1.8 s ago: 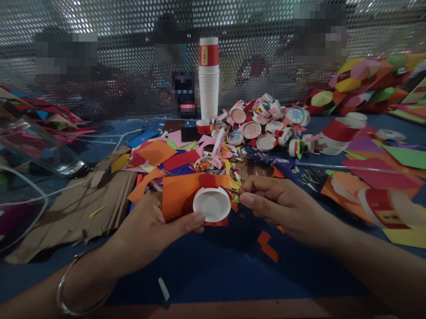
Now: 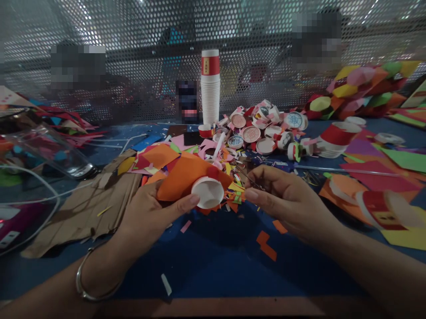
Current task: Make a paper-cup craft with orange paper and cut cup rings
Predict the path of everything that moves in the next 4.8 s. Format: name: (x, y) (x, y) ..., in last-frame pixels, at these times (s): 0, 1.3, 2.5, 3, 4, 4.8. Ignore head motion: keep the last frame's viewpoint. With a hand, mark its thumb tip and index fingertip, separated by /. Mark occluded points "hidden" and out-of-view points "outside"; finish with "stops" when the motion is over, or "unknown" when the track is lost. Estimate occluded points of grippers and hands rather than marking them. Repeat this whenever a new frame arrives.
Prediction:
cut paper cup base with orange paper: (200, 186) (207, 192) (207, 190) (212, 194) (207, 201) (206, 202)
small metal scissors: (246, 185) (245, 190) (246, 191) (245, 191) (242, 198) (242, 201)
left hand: (203, 196)/(196, 183) (211, 205)/(211, 188) (208, 204)/(204, 184) (215, 212)/(210, 192) (210, 215)/(209, 204) (206, 214)/(206, 200)
right hand: (238, 191)/(247, 190) (234, 202)/(240, 197) (244, 189)/(261, 214) (242, 190)/(253, 212) (234, 199)/(251, 219) (236, 202)/(244, 219)

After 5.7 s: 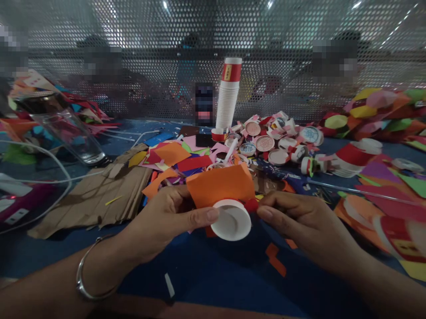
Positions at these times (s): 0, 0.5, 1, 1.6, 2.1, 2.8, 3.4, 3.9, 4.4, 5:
small metal scissors: (258, 206) (258, 202) (258, 203) (259, 204) (258, 208) (253, 213) (253, 216) (254, 218) (253, 217) (256, 207)
left hand: (224, 218)/(227, 202) (228, 219)/(232, 201) (228, 220)/(233, 201) (228, 218)/(231, 212) (223, 219)/(228, 206) (223, 214)/(217, 225) (225, 220)/(231, 205) (227, 226)/(235, 207) (229, 223)/(229, 213) (222, 224)/(214, 212)
right hand: (252, 207)/(258, 227) (254, 205)/(261, 226) (252, 205)/(264, 226) (254, 205)/(255, 225) (254, 206)/(261, 229) (251, 213)/(257, 228) (251, 216)/(248, 226) (251, 215)/(255, 232) (250, 217)/(248, 227) (255, 206)/(267, 231)

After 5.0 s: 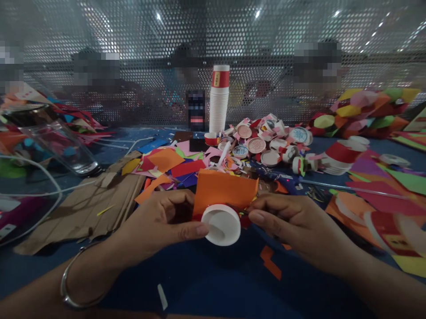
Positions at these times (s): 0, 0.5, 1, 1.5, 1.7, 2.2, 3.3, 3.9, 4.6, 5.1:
cut paper cup base with orange paper: (223, 210) (222, 210) (222, 209) (225, 212) (224, 211) (223, 212) (221, 220) (218, 221) (216, 209) (217, 220)
small metal scissors: (247, 211) (247, 212) (247, 211) (247, 212) (247, 212) (248, 213) (245, 218) (243, 220) (245, 214) (255, 209)
left hand: (213, 229)/(206, 218) (213, 225)/(207, 219) (213, 214)/(216, 200) (217, 223)/(228, 204) (215, 218)/(221, 200) (217, 216)/(220, 202) (222, 222)/(225, 216) (221, 221)/(221, 223) (212, 211)/(204, 212) (218, 225)/(210, 225)
right hand: (245, 210)/(258, 234) (245, 211)/(256, 232) (244, 210)/(265, 234) (244, 214)/(254, 237) (244, 217)/(253, 236) (244, 214)/(256, 236) (244, 219)/(259, 241) (242, 220)/(256, 242) (243, 216)/(256, 233) (236, 225)/(248, 219)

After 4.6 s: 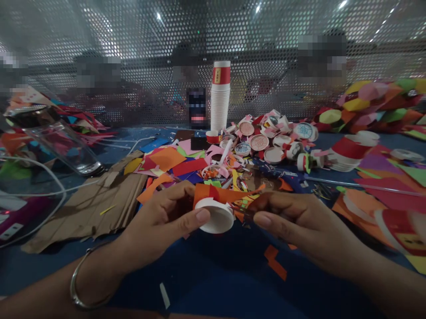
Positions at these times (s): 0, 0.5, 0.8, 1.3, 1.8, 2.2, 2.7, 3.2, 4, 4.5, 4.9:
cut paper cup base with orange paper: (217, 207) (218, 218) (230, 233) (231, 232) (231, 233) (232, 232) (233, 230) (230, 233) (229, 230) (229, 215) (215, 197)
small metal scissors: (247, 212) (257, 207) (256, 210) (259, 212) (254, 211) (253, 211) (264, 210) (251, 210) (249, 213) (263, 199) (255, 197)
left hand: (213, 209)/(205, 210) (220, 224)/(211, 223) (235, 239)/(226, 231) (233, 233)/(226, 231) (234, 230)/(227, 231) (236, 227)/(230, 235) (229, 221)/(232, 232) (232, 225)/(232, 235) (230, 222)/(224, 233) (225, 216)/(217, 215) (217, 205)/(205, 199)
right hand: (245, 214)/(258, 231) (237, 224)/(250, 217) (233, 224)/(248, 221) (238, 221)/(250, 225) (241, 223)/(250, 226) (245, 221)/(253, 227) (245, 224)/(259, 224) (241, 222)/(239, 222) (237, 229)/(246, 228) (249, 216)/(254, 213) (256, 206)/(276, 228)

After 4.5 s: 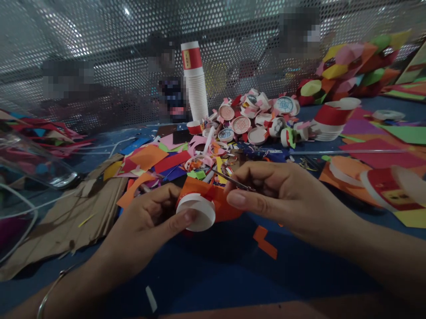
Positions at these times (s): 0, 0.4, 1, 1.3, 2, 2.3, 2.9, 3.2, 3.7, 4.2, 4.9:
cut paper cup base with orange paper: (203, 206) (192, 190) (188, 186) (187, 184) (200, 202) (200, 201) (187, 178) (195, 174) (202, 174) (206, 189) (212, 198)
small metal scissors: (233, 182) (225, 181) (219, 187) (219, 187) (219, 199) (218, 195) (230, 191) (224, 195) (226, 194) (235, 179) (237, 177)
left hand: (202, 208)/(195, 208) (192, 197)/(183, 193) (190, 194)/(184, 183) (189, 191)/(179, 190) (202, 211)/(196, 206) (200, 211)/(194, 207) (189, 186)/(188, 178) (201, 184)/(195, 184) (207, 184)/(198, 185) (207, 197)/(206, 194) (209, 203)/(210, 203)
right hand: (216, 203)/(229, 198) (222, 190)/(252, 211) (217, 192)/(247, 212) (220, 191)/(245, 212) (217, 204)/(196, 200) (216, 203)/(225, 216) (210, 210)/(226, 205) (213, 210)/(221, 206) (213, 205)/(224, 204) (219, 185)/(229, 190) (224, 185)/(228, 192)

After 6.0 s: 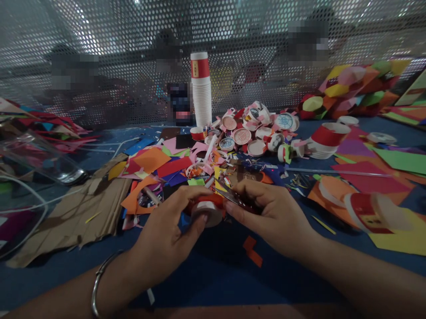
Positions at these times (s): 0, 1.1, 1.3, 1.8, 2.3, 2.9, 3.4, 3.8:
cut paper cup base with orange paper: (208, 209) (197, 198) (197, 197) (198, 200) (200, 205) (208, 212) stops
small metal scissors: (235, 198) (223, 203) (220, 204) (221, 206) (220, 208) (221, 214) (222, 213) (225, 210)
left hand: (205, 213)/(210, 193) (184, 202)/(195, 198) (185, 206)/(195, 202) (186, 208)/(197, 206) (182, 211)/(201, 215) (189, 221)/(210, 226) (195, 215)/(194, 197) (200, 217)/(201, 214)
right hand: (226, 204)/(231, 212) (220, 207)/(235, 227) (219, 212)/(228, 227) (221, 212)/(242, 231) (219, 219)/(243, 231) (217, 226)/(226, 236) (218, 216)/(244, 233) (220, 210)/(241, 228)

